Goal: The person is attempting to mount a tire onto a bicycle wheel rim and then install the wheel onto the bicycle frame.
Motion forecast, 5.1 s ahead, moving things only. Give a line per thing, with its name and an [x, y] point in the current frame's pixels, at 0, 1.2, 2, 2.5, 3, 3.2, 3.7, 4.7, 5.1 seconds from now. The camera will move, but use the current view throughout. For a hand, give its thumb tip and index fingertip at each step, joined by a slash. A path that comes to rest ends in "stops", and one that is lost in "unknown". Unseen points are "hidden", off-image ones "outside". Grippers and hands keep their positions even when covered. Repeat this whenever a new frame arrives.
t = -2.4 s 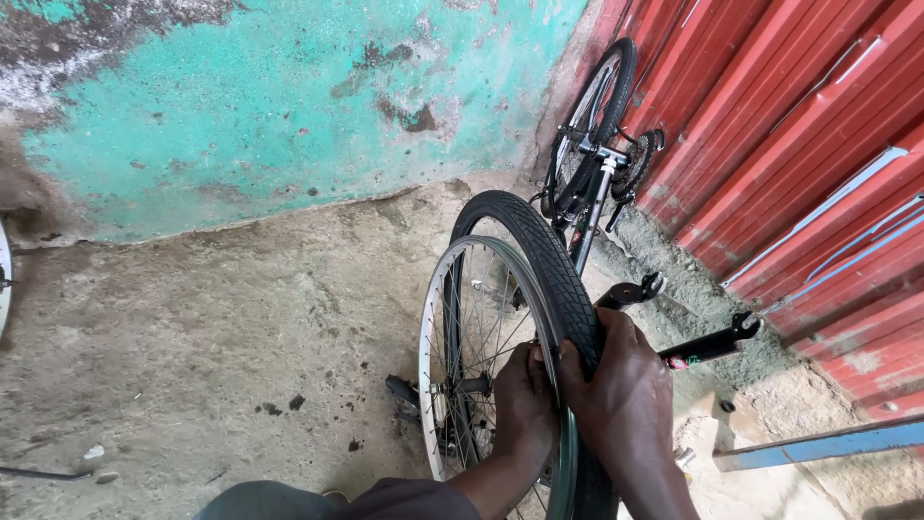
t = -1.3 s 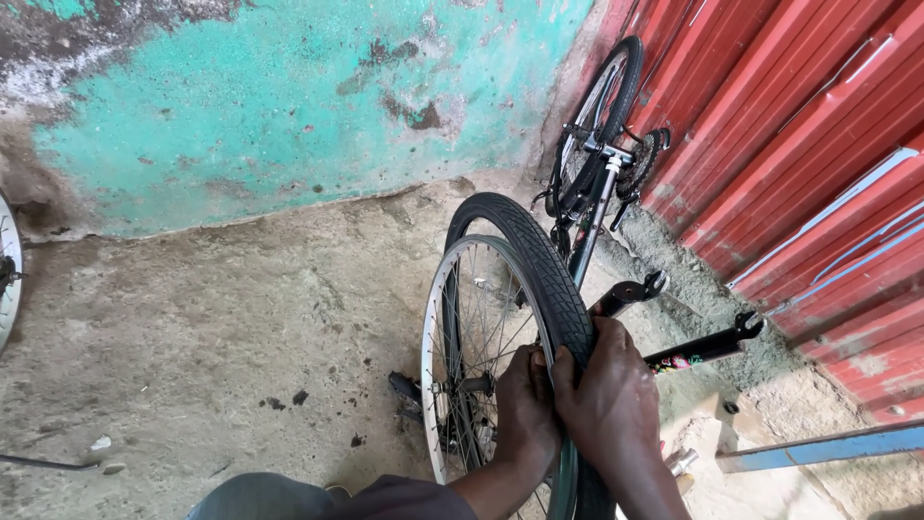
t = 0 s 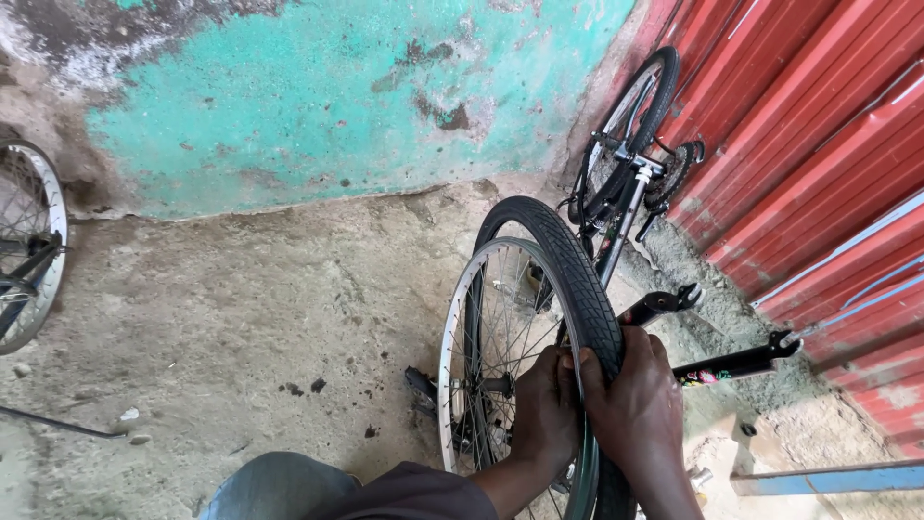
bicycle wheel with black tire: [528, 378] [525, 379] [500, 360] [495, 353] [464, 336] [446, 332] [445, 331] [505, 317] [483, 302]
left hand: [565, 356]/[578, 378] [545, 299]/[560, 337] [508, 275]/[544, 309] [535, 273]/[554, 316] [414, 205]/[449, 243] [350, 188]/[397, 216] [338, 185]/[388, 210] [527, 357]/[501, 301] [482, 262]/[461, 267]
right hand: [589, 354]/[625, 341] [576, 363]/[602, 351] [576, 358]/[599, 335] [577, 372]/[592, 331] [548, 434]/[568, 355] [552, 430]/[560, 368] [541, 414]/[560, 371] [601, 402]/[636, 368] [637, 439]/[637, 361]

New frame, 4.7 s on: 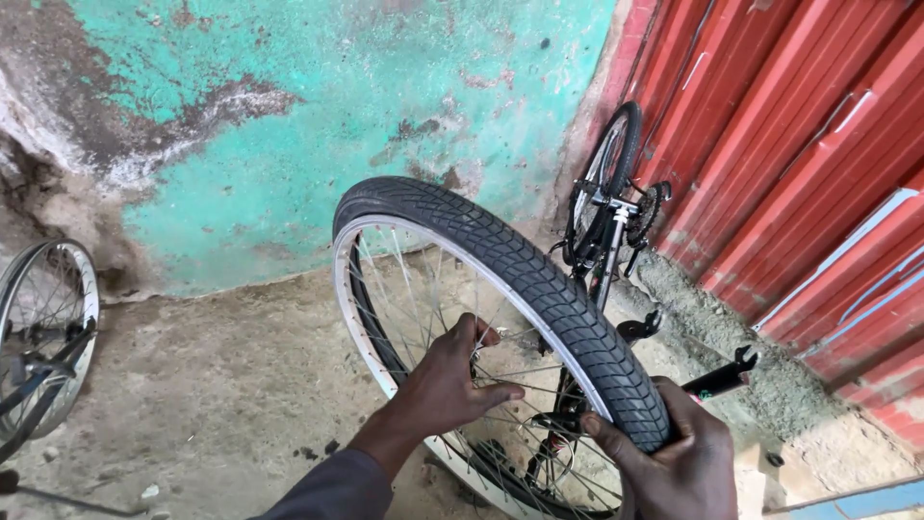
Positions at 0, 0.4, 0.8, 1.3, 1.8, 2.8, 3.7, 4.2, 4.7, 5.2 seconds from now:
bicycle wheel with black tire: [494, 358] [474, 346] [456, 343] [448, 326] [446, 323] [466, 296] [480, 294] [457, 286] [453, 282] [436, 280]
left hand: [518, 395]/[490, 344] [471, 309]/[452, 316] [426, 283]/[415, 304] [400, 266]/[395, 285] [364, 256]/[368, 283] [343, 252]/[354, 262] [444, 286]/[400, 261] [403, 267]/[365, 262] [398, 266]/[358, 266] [377, 277]/[349, 283]
right hand: [587, 431]/[618, 397] [629, 466]/[626, 390] [608, 435]/[609, 390] [616, 441]/[616, 406] [617, 423]/[621, 392] [623, 405]/[640, 388] [627, 408]/[675, 346] [610, 410]/[617, 374] [617, 417]/[617, 377] [595, 382]/[605, 365]

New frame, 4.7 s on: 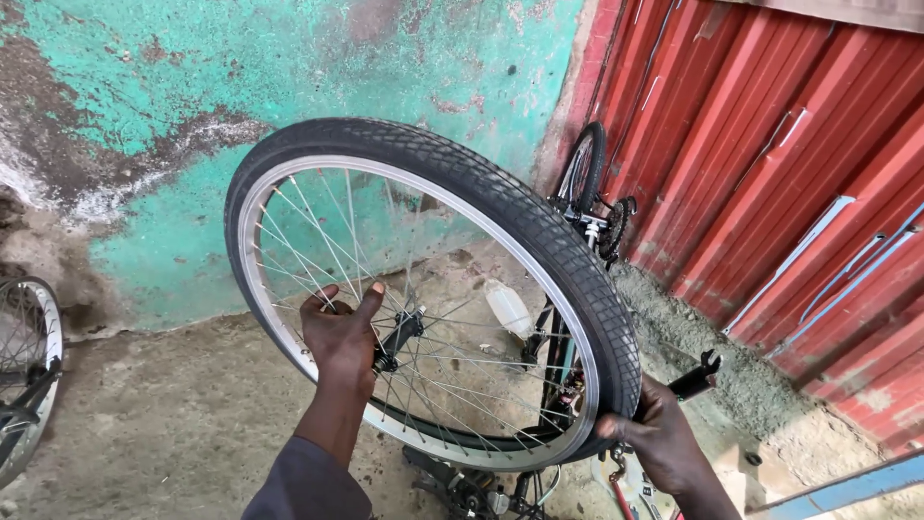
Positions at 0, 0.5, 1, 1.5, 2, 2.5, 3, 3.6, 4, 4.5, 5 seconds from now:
bicycle wheel with black tire: [427, 303] [411, 302] [410, 297] [412, 296] [373, 322] [412, 312] [445, 326] [503, 399] [457, 381] [395, 397] [300, 390]
left hand: [372, 290]/[334, 292] [353, 302]/[325, 309] [338, 299]/[341, 302] [339, 301]/[342, 305] [335, 281]/[335, 306] [366, 294]/[342, 265] [463, 347]/[429, 308] [475, 472]/[492, 415] [442, 334]/[450, 371] [385, 309]/[375, 314] [348, 353]/[342, 325]
right hand: [592, 426]/[592, 387] [570, 393]/[579, 376] [568, 422]/[576, 404] [570, 412]/[580, 389] [573, 412]/[553, 375] [588, 374]/[535, 399] [649, 396]/[611, 352] [588, 399]/[591, 383] [506, 445]/[523, 414] [452, 518]/[431, 479] [508, 478]/[514, 432]

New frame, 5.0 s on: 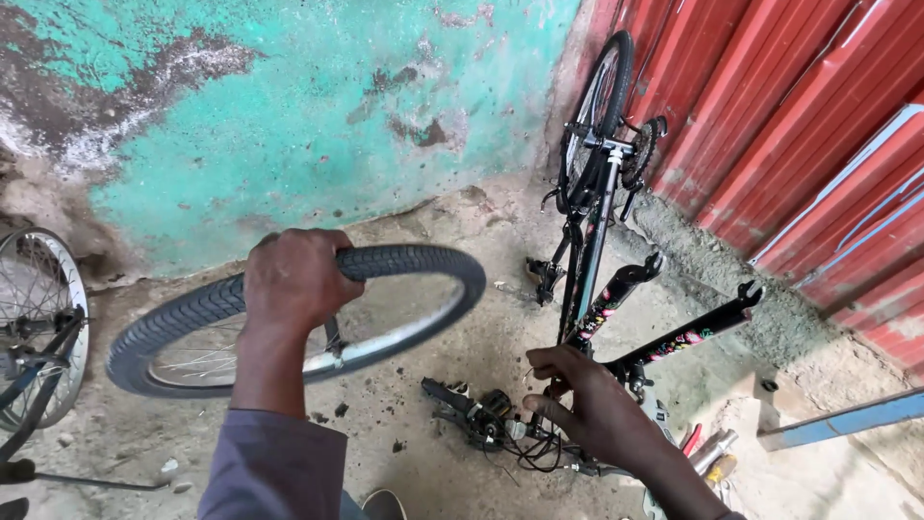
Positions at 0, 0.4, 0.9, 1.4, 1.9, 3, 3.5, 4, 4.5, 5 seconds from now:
bicycle wheel with black tire: [310, 325] [343, 384] [306, 361] [377, 392] [480, 360] [447, 350] [378, 343] [381, 352] [328, 328] [295, 345]
left hand: [357, 286]/[348, 258] [375, 328]/[379, 293] [322, 325]/[333, 301] [361, 342]/[370, 332] [461, 304]/[478, 254] [471, 237]/[482, 271] [434, 223]/[437, 253] [424, 227]/[434, 234] [400, 209]/[413, 223] [363, 206]/[375, 234]
right hand: [525, 404]/[530, 360] [499, 400]/[540, 321] [516, 393]/[537, 327] [483, 454]/[499, 403] [534, 404]/[549, 379] [577, 339]/[597, 306] [543, 295]/[565, 280] [539, 297]/[542, 300] [573, 314]/[555, 316] [564, 303]/[531, 318]

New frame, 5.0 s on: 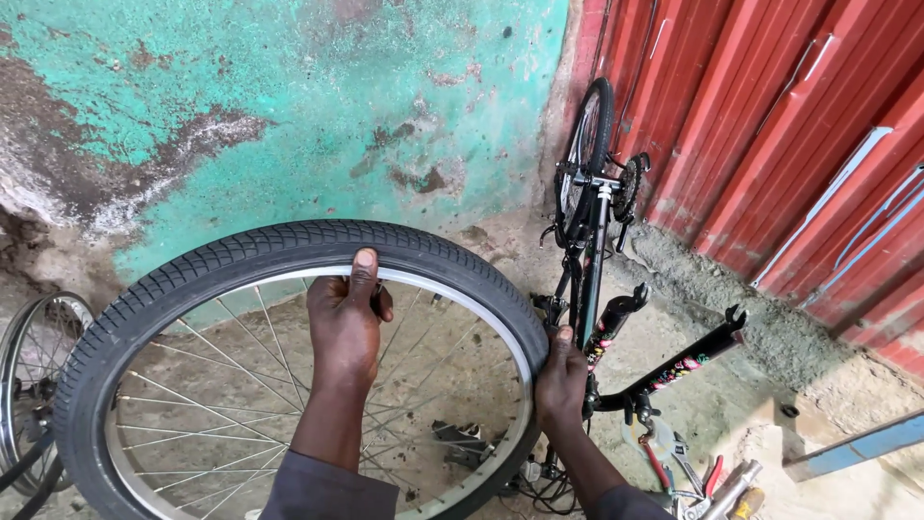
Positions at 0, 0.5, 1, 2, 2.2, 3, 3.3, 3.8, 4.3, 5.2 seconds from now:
bicycle wheel with black tire: [306, 390] [312, 382] [331, 383] [331, 360] [352, 361] [431, 410] [428, 386] [503, 260] [528, 213] [513, 270]
left hand: [364, 256]/[377, 280] [325, 244]/[343, 280] [296, 243]/[320, 277] [353, 258]/[361, 294] [476, 311]/[470, 319] [578, 485]/[566, 475] [585, 505]/[563, 499] [348, 297]/[340, 290] [263, 272]/[304, 282] [257, 273]/[283, 274]
right hand: [563, 333]/[533, 350] [572, 359]/[546, 371] [581, 382]/[558, 388] [558, 337]/[540, 324] [487, 313]/[516, 261] [536, 323]/[549, 331] [558, 311]/[559, 331] [709, 295]/[690, 291] [859, 268]/[806, 266] [818, 279]/[786, 272]

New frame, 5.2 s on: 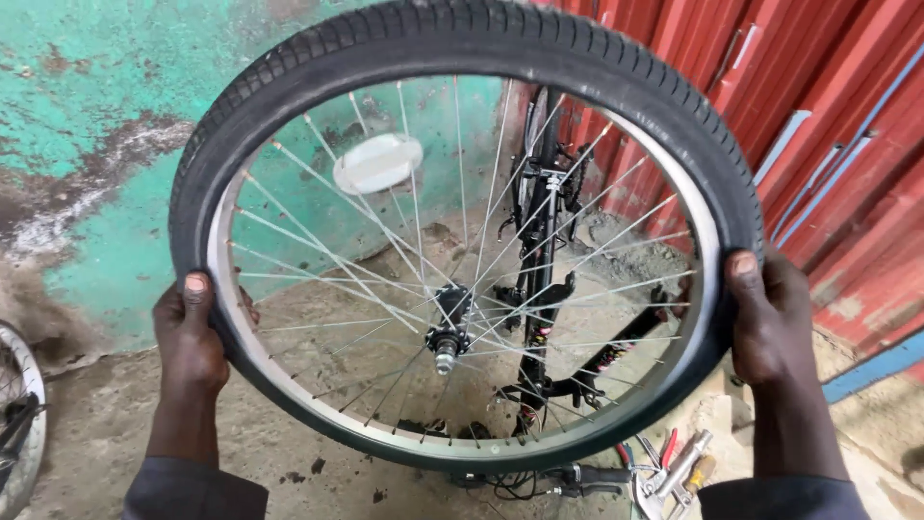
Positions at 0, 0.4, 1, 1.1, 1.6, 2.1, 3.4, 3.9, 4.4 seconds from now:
bicycle wheel with black tire: [462, 260] [461, 313] [485, 352] [494, 353] [531, 441] [530, 491] [578, 479] [593, 482] [557, 491]
left hand: [195, 277]/[227, 278] [200, 273]/[232, 290] [266, 283]/[276, 290] [277, 290]/[288, 296] [426, 385]/[413, 379] [531, 431]/[515, 399] [555, 447]/[535, 408] [572, 450]/[540, 448] [550, 453]/[531, 416]
right hand: [745, 254]/[719, 248] [722, 256]/[692, 282] [707, 278]/[689, 288] [713, 278]/[698, 300] [635, 381]/[655, 340] [566, 409]/[576, 393] [664, 372]/[645, 398] [641, 395]/[622, 399] [560, 393]/[566, 414]

